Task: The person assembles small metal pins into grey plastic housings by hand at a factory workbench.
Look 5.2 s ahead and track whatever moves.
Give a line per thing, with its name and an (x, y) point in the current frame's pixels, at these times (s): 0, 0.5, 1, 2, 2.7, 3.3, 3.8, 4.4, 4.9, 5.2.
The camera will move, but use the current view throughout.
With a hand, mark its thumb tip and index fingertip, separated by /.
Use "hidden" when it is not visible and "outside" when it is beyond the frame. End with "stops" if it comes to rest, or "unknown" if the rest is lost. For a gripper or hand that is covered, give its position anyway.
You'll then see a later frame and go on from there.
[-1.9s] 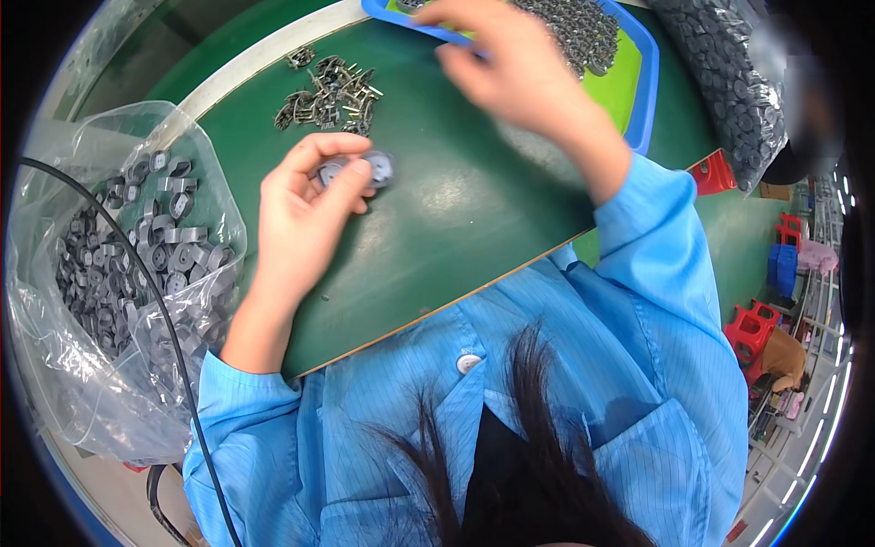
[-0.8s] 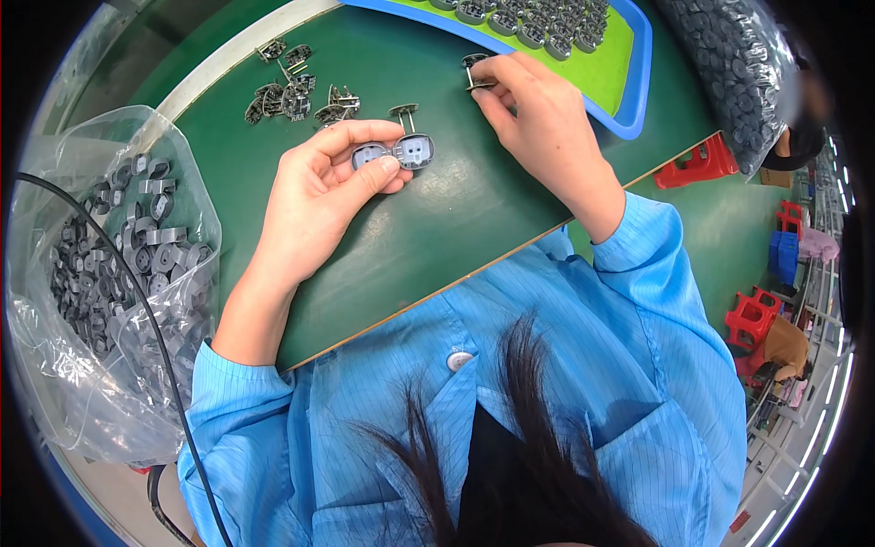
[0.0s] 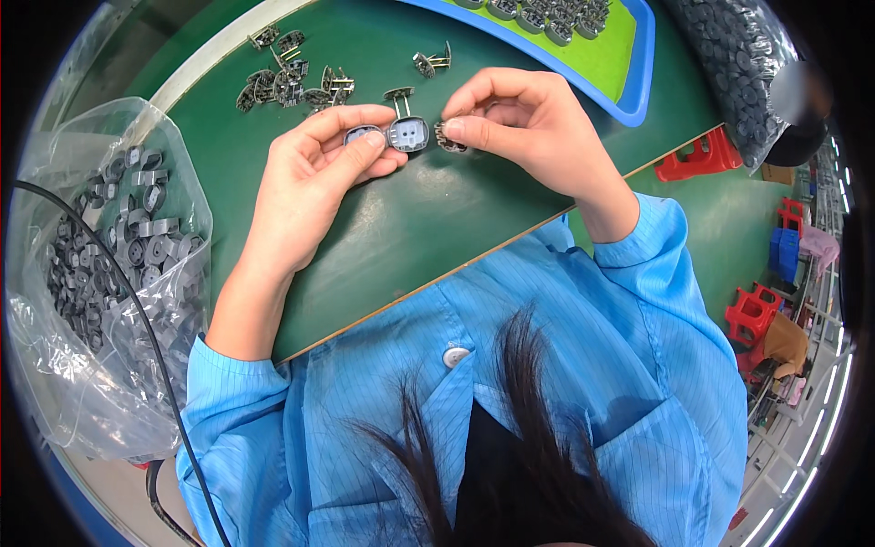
grey plastic housing: (407, 134) (408, 138) (420, 142) (485, 115) (587, 39) stops
grey plastic housing: (362, 138) (371, 140) (377, 142) (373, 150) (334, 127) (372, 138) (406, 144) (407, 173) (579, 54) (580, 54)
grey plastic housing: hidden hidden (256, 223) (256, 223) (256, 223) (256, 223) (256, 223) (256, 223) (262, 223) (327, 171)
metal two-pin insert: (450, 135) (411, 138) (419, 142) hidden hidden hidden hidden hidden hidden hidden
metal two-pin insert: (424, 63) (424, 63) (424, 63) (424, 63) (424, 63) (470, 101) (410, 139) (407, 172) hidden hidden
left hand: (378, 131)/(391, 112) (383, 141)/(396, 116) (387, 143)/(400, 121) (385, 162)/(390, 131) (335, 131)/(337, 100) (391, 157)/(374, 110) (420, 168)/(410, 124) (418, 194)/(414, 149) (254, 246)/(266, 204) (326, 194)/(323, 147)
right hand: (447, 127)/(447, 117) (417, 135)/(426, 122) (416, 137)/(432, 126) (516, 114)/(518, 92) (577, 23)/(580, 12) (476, 112)/(482, 90) (417, 141)/(426, 126) (423, 170)/(422, 138) (589, 58)/(597, 48) (510, 45)/(493, 25)

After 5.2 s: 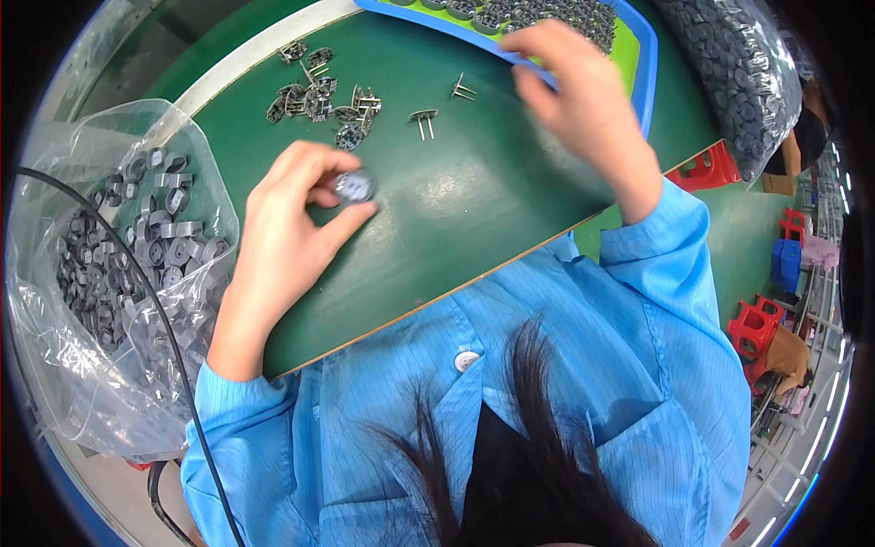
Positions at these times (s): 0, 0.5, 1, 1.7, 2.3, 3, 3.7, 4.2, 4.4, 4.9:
grey plastic housing: (353, 186) (413, 165) (432, 159) (445, 166) (443, 169) (447, 188) (636, 33) (630, 28) stops
grey plastic housing: hidden hidden hidden hidden hidden hidden hidden (335, 117) (377, 116) (400, 148)
grey plastic housing: hidden hidden hidden hidden hidden hidden hidden (281, 163) (333, 159) (367, 180)
metal two-pin insert: (462, 88) (496, 130) (455, 151) (447, 166) (444, 170) hidden hidden hidden hidden hidden
metal two-pin insert: (424, 120) (424, 120) (424, 120) (424, 120) (424, 120) (424, 120) (424, 120) (424, 120) (424, 120) (485, 101)
left hand: (350, 208)/(348, 163) (431, 187)/(420, 147) (444, 180)/(433, 138) (452, 195)/(452, 145) (448, 189)/(449, 143) (439, 207)/(450, 166) (219, 183)/(202, 158) (290, 134)/(311, 117) (371, 158)/(379, 127) (410, 179)/(401, 164)
right hand: (523, 71)/(508, 52) (507, 118)/(505, 113) (453, 152)/(451, 141) (447, 161)/(451, 149) (451, 178)/(460, 155) (454, 181)/(451, 153) (634, 43)/(641, 38) (620, 15)/(625, 9) (475, 97)/(452, 83) (491, 114)/(494, 111)

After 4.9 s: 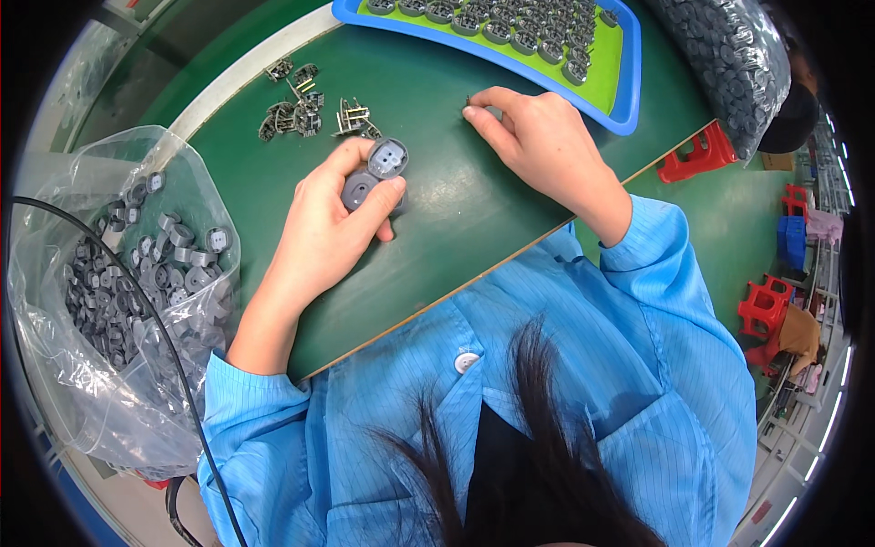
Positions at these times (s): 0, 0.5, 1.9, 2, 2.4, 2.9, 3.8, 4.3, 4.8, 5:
grey plastic housing: (387, 159) (434, 157) (463, 153) (455, 167) (613, 20) (611, 23) stops
grey plastic housing: (361, 191) (400, 180) (442, 159) (448, 165) (425, 160) (389, 176) (441, 177) (432, 176) (436, 184) (481, 175)
grey plastic housing: hidden hidden hidden hidden hidden (359, 188) (390, 180) (396, 181) (414, 181) (434, 180)
metal two-pin insert: (472, 104) (464, 143) (457, 166) hidden hidden hidden hidden hidden hidden hidden
left hand: (402, 187)/(394, 173) (435, 184)/(422, 183) (410, 135)/(437, 152) (406, 137)/(441, 158) (412, 158)/(418, 153) (385, 179)/(403, 154) (443, 198)/(433, 155) (446, 194)/(434, 159) (439, 196)/(439, 156) (399, 212)/(414, 170)
right hand: (479, 116)/(483, 113) (469, 138)/(458, 128) (461, 164)/(453, 137) (467, 173)/(459, 154) (610, 27)/(616, 23) (499, 17)/(498, 0) (451, 158)/(448, 145) (447, 171)/(453, 154) (443, 183)/(440, 152) (492, 171)/(492, 143)

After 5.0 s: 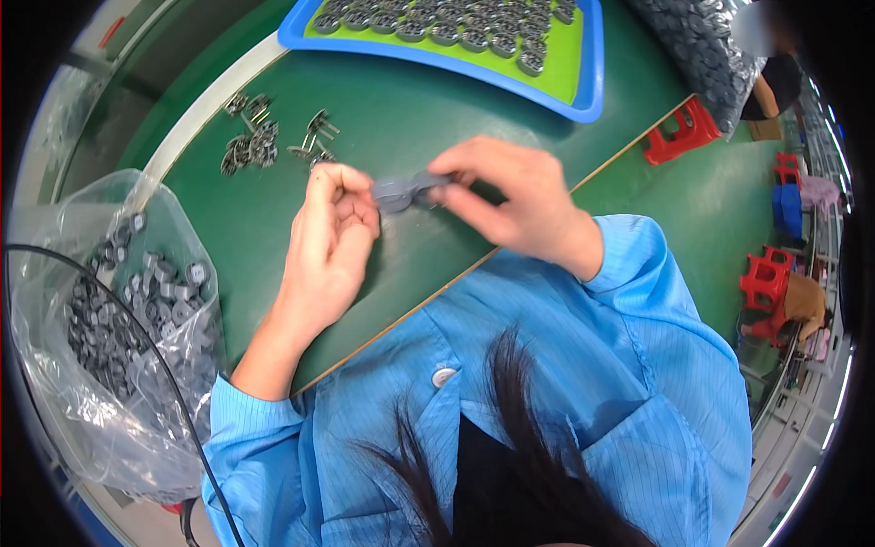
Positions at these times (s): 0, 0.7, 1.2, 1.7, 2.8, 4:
grey plastic housing: (427, 187) (510, 83) (572, 30) stops
grey plastic housing: (392, 194) (379, 189) (367, 219) (333, 195) (369, 180) (568, 47)
metal two-pin insert: (321, 123) (321, 123) (321, 123) (338, 118) (368, 180) hidden
left hand: (362, 229)/(372, 187) (387, 193)/(388, 164) (369, 224)/(372, 187) (353, 212)/(340, 168) (388, 194)/(368, 161) (200, 229)/(187, 196)
right hand: (449, 179)/(444, 150) (526, 85)/(525, 71) (580, 24)/(591, 12) (349, 113)/(345, 98) (382, 175)/(390, 161) (567, 51)/(575, 41)

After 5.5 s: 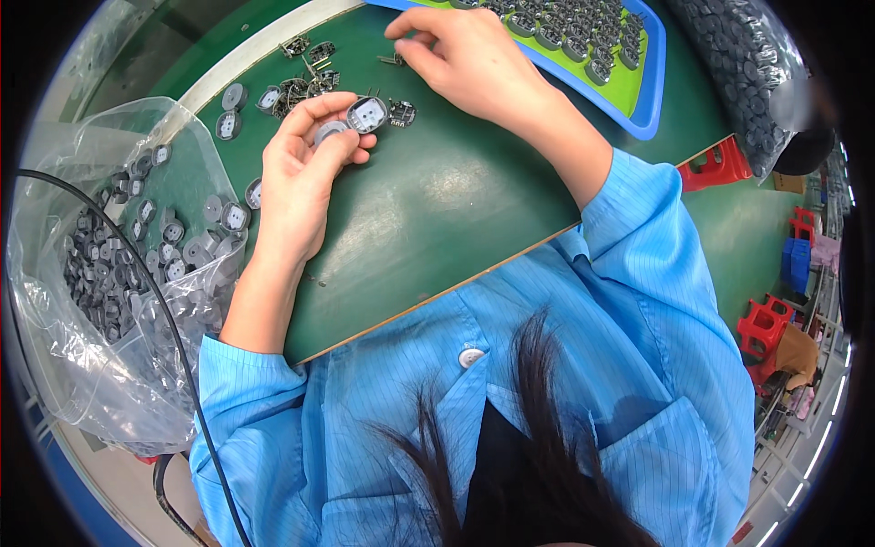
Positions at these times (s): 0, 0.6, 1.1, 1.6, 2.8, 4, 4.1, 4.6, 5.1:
grey plastic housing: (366, 115) (372, 117) (421, 136) (418, 143) (625, 75) (625, 67) stops
grey plastic housing: (331, 134) (338, 134) (382, 140) (383, 147) (369, 147) (399, 157) (403, 154) (424, 171) (423, 184)
metal two-pin insert: (401, 114) (401, 114) (422, 134) (418, 142) hidden hidden hidden hidden hidden
metal two-pin insert: hidden (390, 95) (402, 115) (402, 115) (402, 115) (402, 153) (405, 151) (425, 170) (424, 184)
left hand: (351, 131)/(356, 99) (352, 132)/(359, 101) (395, 138)/(408, 119) (398, 147)/(406, 120) (382, 158)/(391, 124) (420, 171)/(402, 123) (425, 169)/(401, 131) (434, 190)/(424, 148) (433, 198)/(426, 168)
right hand: (403, 46)/(399, 37) (407, 85)/(400, 68) (431, 128)/(432, 112) (424, 138)/(428, 117) (625, 74)/(633, 66) (407, 153)/(412, 139) (411, 150)/(419, 137) (430, 173)/(427, 155) (430, 187)/(423, 161)

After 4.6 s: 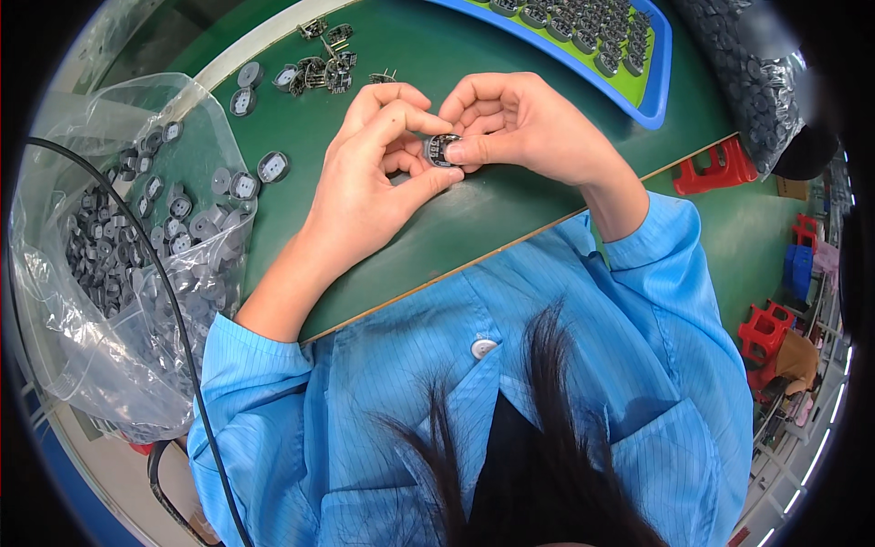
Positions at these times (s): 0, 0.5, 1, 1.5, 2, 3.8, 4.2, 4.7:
grey plastic housing: (440, 150) (438, 164) (549, 90) (626, 74) stops
grey plastic housing: (272, 167) (272, 167) (276, 160) (279, 154) (316, 106) (613, 79) (617, 95) (604, 99)
grey plastic housing: (245, 185) (245, 185) (249, 179) (253, 175) (303, 133) (360, 141) hidden hidden
blue tray with green liner: (563, 16) (563, 16) (563, 16) (563, 16) (563, 16) (563, 16) (563, 16) outside
left hand: (450, 169)/(443, 126) (449, 177)/(445, 144) (368, 179)/(360, 121) (258, 175)/(251, 152) (344, 118)/(331, 85) (387, 141)/(390, 124) (306, 150)/(313, 136) (300, 159)/(305, 146)
right hand: (447, 150)/(444, 134) (447, 164)/(441, 139) (555, 102)/(563, 84) (630, 74)/(641, 63) (404, 81)/(411, 63) (603, 92)/(610, 75) (627, 95)/(635, 86) (647, 82)/(635, 85)

